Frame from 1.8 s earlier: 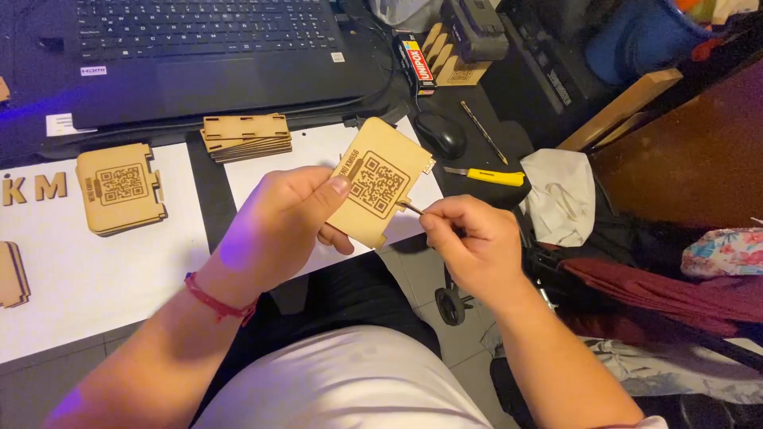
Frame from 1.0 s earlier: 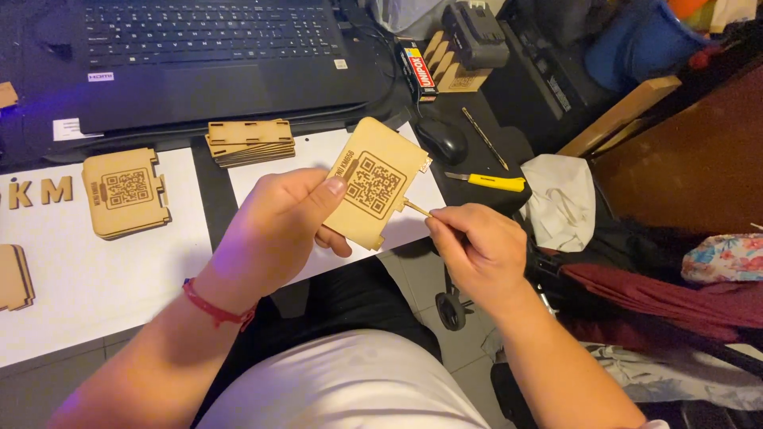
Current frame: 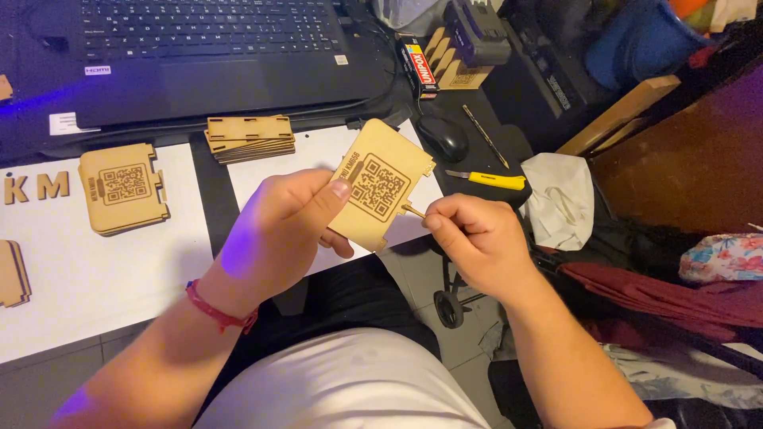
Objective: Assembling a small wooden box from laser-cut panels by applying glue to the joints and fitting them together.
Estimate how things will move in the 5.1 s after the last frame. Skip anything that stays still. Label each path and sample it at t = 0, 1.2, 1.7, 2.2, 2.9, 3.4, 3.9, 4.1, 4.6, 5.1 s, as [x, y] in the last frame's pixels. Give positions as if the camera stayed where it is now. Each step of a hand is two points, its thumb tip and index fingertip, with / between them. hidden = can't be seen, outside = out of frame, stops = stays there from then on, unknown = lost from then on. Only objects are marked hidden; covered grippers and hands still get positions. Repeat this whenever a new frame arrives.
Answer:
wooden panel with engraved QR code: [379, 185] [384, 182] [377, 194] [377, 194] [341, 169] [294, 83] [257, 71] stops
thin wooden glue applicator stick: [415, 212] [483, 158] [435, 221] [439, 253] [456, 197] [422, 198] [362, 155] [360, 161] [360, 163] [367, 156]
left hand: [351, 173]/[372, 216] [352, 183]/[372, 210] [349, 193]/[372, 222] [361, 220]/[387, 213] [314, 188]/[335, 200] [278, 106]/[282, 95] [248, 93]/[248, 95] stops
right hand: [433, 212]/[426, 227] [503, 166]/[507, 170] [444, 231]/[443, 230] [449, 254]/[447, 244] [466, 204]/[462, 207] [433, 209]/[430, 207] [370, 157]/[371, 163] [368, 159]/[367, 162] [366, 163]/[368, 166] [372, 157]/[374, 163]

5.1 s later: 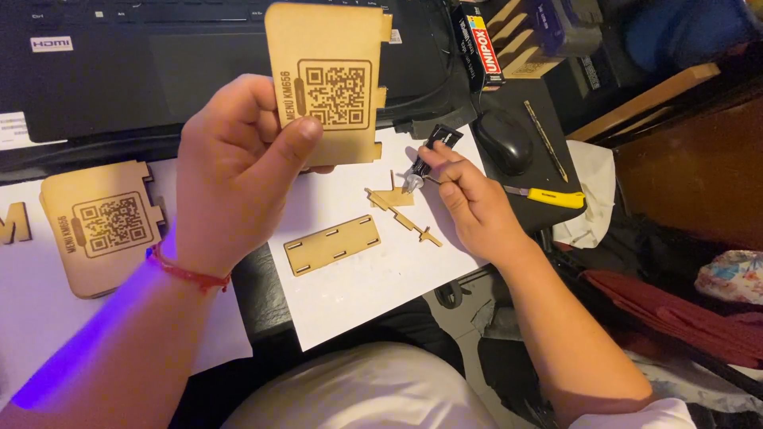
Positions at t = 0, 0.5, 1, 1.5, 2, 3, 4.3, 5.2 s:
wooden panel with engraved QR code: [327, 86] [328, 87] [333, 86] [332, 87] [332, 90] [349, 104] [396, 151] [397, 140]
thin wooden glue applicator stick: [433, 181] [423, 204] [419, 201] [416, 208] [467, 197] [441, 198] [415, 200] [470, 198]
left hand: [316, 121]/[306, 123] [316, 122]/[308, 125] [320, 123]/[309, 127] [319, 121]/[310, 126] [318, 126]/[312, 120] [333, 133]/[335, 130] [374, 173]/[357, 176] [380, 154]/[394, 161]
right hand: [442, 184]/[439, 189] [442, 214]/[443, 223] [436, 212]/[437, 217] [434, 219]/[437, 224] [478, 206]/[480, 217] [458, 206]/[458, 212] [424, 206]/[423, 205] [482, 209]/[482, 215]

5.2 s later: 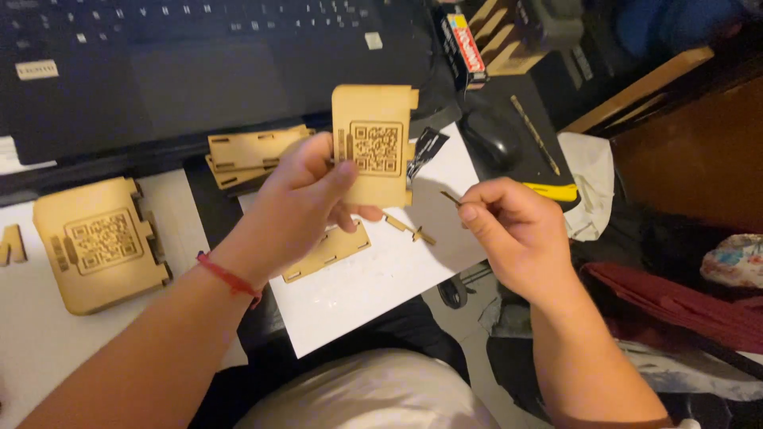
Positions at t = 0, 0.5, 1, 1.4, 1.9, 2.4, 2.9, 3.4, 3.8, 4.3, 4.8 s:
wooden panel with engraved QR code: [373, 145] [383, 162] [385, 165] [386, 169] [385, 170] [389, 172] [392, 176] [394, 181] [399, 179] stops
thin wooden glue applicator stick: [451, 198] [422, 189] [427, 190] [424, 193] [425, 206] [424, 214] [419, 219] [429, 218] [441, 220] [440, 208] [439, 216]
left hand: [357, 160]/[373, 166] [359, 176]/[396, 166] [357, 177]/[391, 178] [362, 182]/[394, 179] [360, 185]/[380, 194] [363, 186]/[388, 193] [366, 191]/[394, 190] [370, 191]/[389, 201] [371, 191]/[396, 184] [366, 184]/[385, 173] [366, 186]/[386, 177]
right hand: [463, 209]/[464, 215] [436, 195]/[435, 201] [444, 197]/[444, 206] [445, 198]/[437, 202] [441, 208]/[438, 209] [440, 213]/[435, 212] [434, 219]/[426, 222] [449, 217]/[446, 225] [459, 222]/[457, 222] stops

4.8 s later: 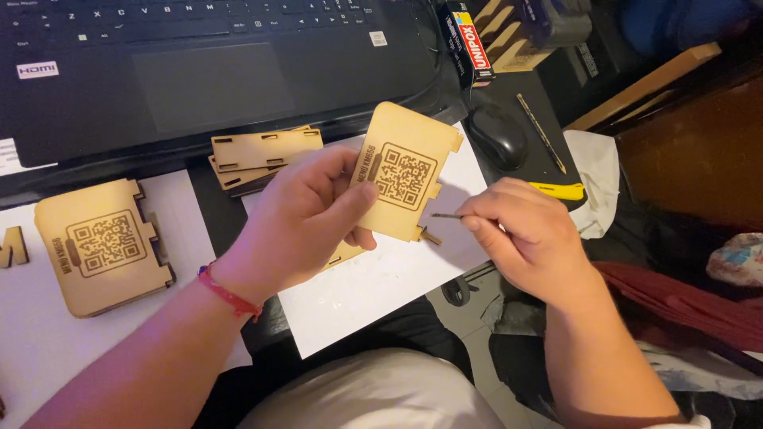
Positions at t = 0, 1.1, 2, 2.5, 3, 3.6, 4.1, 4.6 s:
wooden panel with engraved QR code: [404, 172] [403, 182] [405, 184] [404, 184] [352, 125] [346, 117] stops
thin wooden glue applicator stick: [446, 216] [440, 206] [433, 231] [432, 232] [430, 214] [410, 205] [408, 203] [406, 198]
left hand: [372, 185]/[392, 175] [374, 194]/[394, 202] [374, 195]/[387, 210] [374, 199]/[395, 207] [341, 149]/[358, 142] [331, 146]/[348, 139] stops
right hand: [467, 218]/[464, 218] [457, 212]/[455, 210] [451, 232]/[444, 228] [451, 227]/[444, 221] [451, 223]/[447, 221] [429, 215]/[427, 216] [424, 215]/[422, 210] [424, 211]/[421, 210]

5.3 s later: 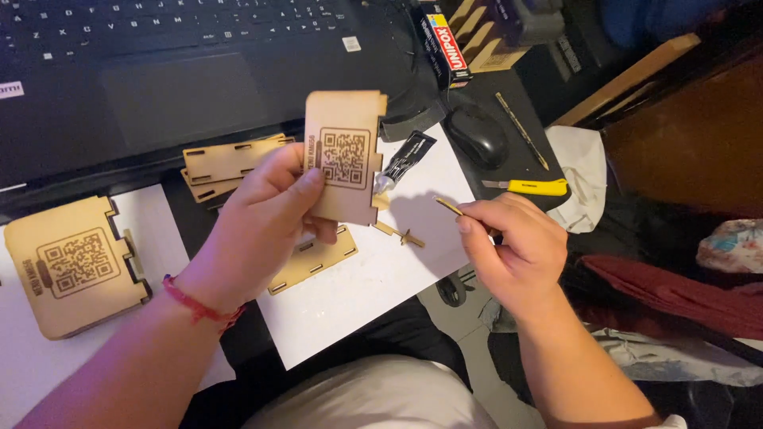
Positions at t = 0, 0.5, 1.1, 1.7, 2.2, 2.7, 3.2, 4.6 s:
wooden panel with engraved QR code: [343, 156] [372, 196] [373, 201] [375, 203] [377, 206] stops
thin wooden glue applicator stick: [451, 207] [436, 200] [417, 200] [430, 186] [429, 188] [432, 187] [433, 188] [468, 171]
left hand: [321, 175]/[345, 174] [343, 207]/[378, 197] [346, 205]/[383, 211] [347, 209]/[382, 212] [350, 212]/[387, 209] [348, 214]/[383, 214] [349, 214]/[385, 208] [350, 209]/[376, 230]
right hand: [465, 213]/[463, 218] [453, 210]/[453, 209] [435, 206]/[434, 209] [449, 195]/[447, 199] [447, 193]/[445, 194] [449, 198]/[448, 199] [448, 199]/[445, 203] [486, 172]/[471, 174]

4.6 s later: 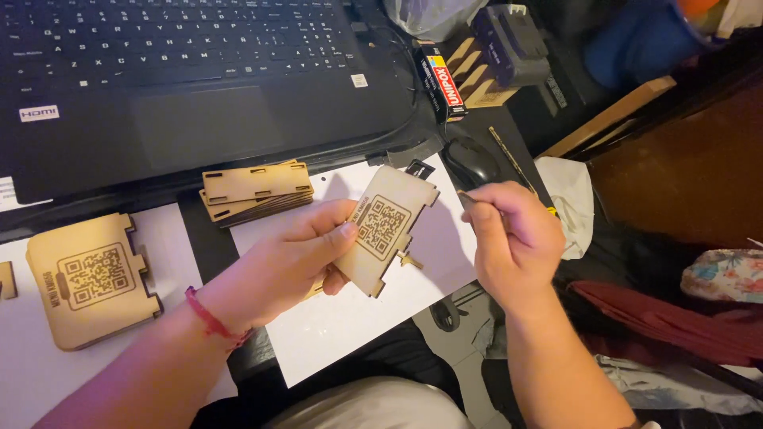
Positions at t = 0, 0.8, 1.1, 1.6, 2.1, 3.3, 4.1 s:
wooden panel with engraved QR code: [385, 228] [387, 235] [387, 239] [389, 244] [387, 240] [382, 238] [381, 236]
thin wooden glue applicator stick: [466, 197] [447, 203] [446, 210] [457, 224] [456, 214] [472, 209] [443, 215]
left hand: [356, 229]/[379, 249] [360, 233]/[383, 249] [361, 237]/[383, 254] [359, 236]/[386, 252] [360, 235]/[389, 245] [356, 234]/[392, 237] [356, 232]/[391, 235]
right hand: [483, 198]/[469, 199] [462, 206]/[447, 213] [461, 218]/[444, 226] [467, 226]/[457, 241] [470, 224]/[457, 229] [485, 214]/[475, 221] [451, 225]/[447, 227]

